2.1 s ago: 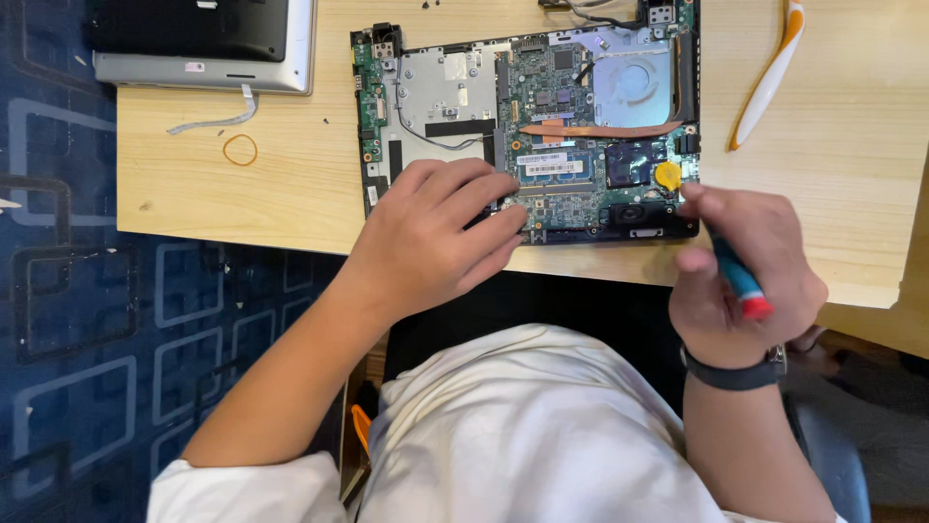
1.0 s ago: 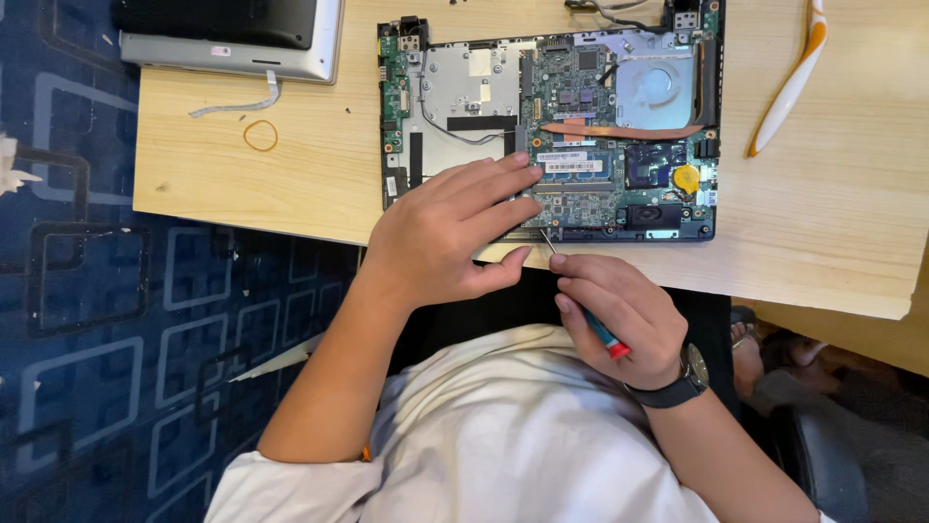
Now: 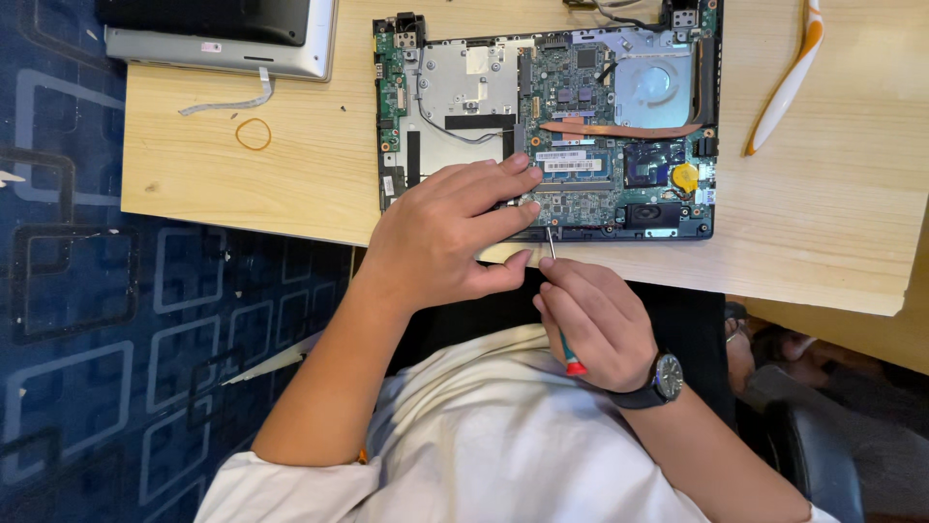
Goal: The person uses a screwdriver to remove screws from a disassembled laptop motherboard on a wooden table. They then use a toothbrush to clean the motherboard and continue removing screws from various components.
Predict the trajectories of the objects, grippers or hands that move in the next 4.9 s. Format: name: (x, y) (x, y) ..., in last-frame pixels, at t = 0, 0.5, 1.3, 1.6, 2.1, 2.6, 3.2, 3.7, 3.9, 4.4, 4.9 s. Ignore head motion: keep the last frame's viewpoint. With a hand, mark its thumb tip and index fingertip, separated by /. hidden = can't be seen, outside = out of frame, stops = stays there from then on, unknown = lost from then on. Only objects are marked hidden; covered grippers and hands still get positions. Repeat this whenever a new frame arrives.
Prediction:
teal screwdriver with red cap: (562, 309) (602, 313) (582, 312) (565, 306) (634, 320) (621, 307) (626, 312) (647, 315) (640, 314) (640, 311) (624, 312)
right hand: (542, 298)/(546, 288) (583, 310)/(582, 291) (561, 310)/(564, 290) (542, 297)/(550, 286) (614, 307)/(613, 291) (597, 292)/(600, 284) (603, 295)/(604, 286) (625, 301)/(626, 285) (620, 299)/(620, 284) (619, 296)/(615, 284) (605, 294)/(605, 286)

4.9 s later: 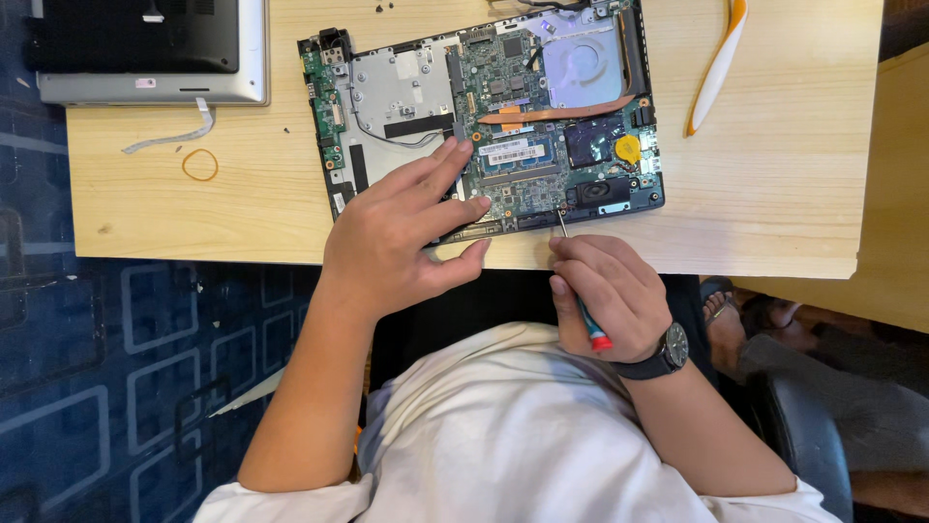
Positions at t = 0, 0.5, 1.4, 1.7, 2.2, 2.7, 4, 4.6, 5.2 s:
teal screwdriver with red cap: (582, 293) (593, 292) (649, 269) (647, 271) (700, 256) (730, 225) (746, 246) (723, 341) (701, 362)
left hand: (485, 231)/(485, 206) (485, 234)/(485, 207) (385, 243)/(375, 232) (388, 248)/(376, 225) (391, 257)/(367, 219) (386, 233)/(348, 163) outside (559, 240)/(573, 253) (552, 261)/(574, 265)
right hand: (562, 279)/(561, 270) (573, 275)/(566, 265) (634, 241)/(635, 233) (634, 246)/(633, 235) (683, 233)/(678, 219) (713, 194)/(697, 182) (728, 225)/(730, 204) (725, 375)/(715, 303) (691, 377)/(688, 325)

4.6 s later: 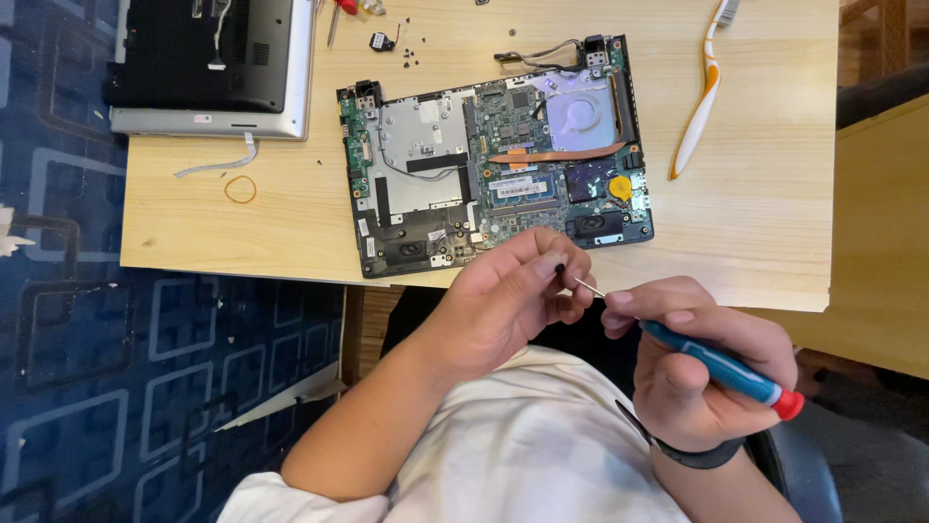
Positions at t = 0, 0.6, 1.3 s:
teal screwdriver with red cap: (691, 349) (672, 366) (657, 374)
left hand: (553, 261)/(565, 273) (547, 279)/(567, 285) (546, 277)/(563, 285)
right hand: (691, 376)/(686, 318) (663, 378)/(662, 335) (628, 362)/(630, 342)

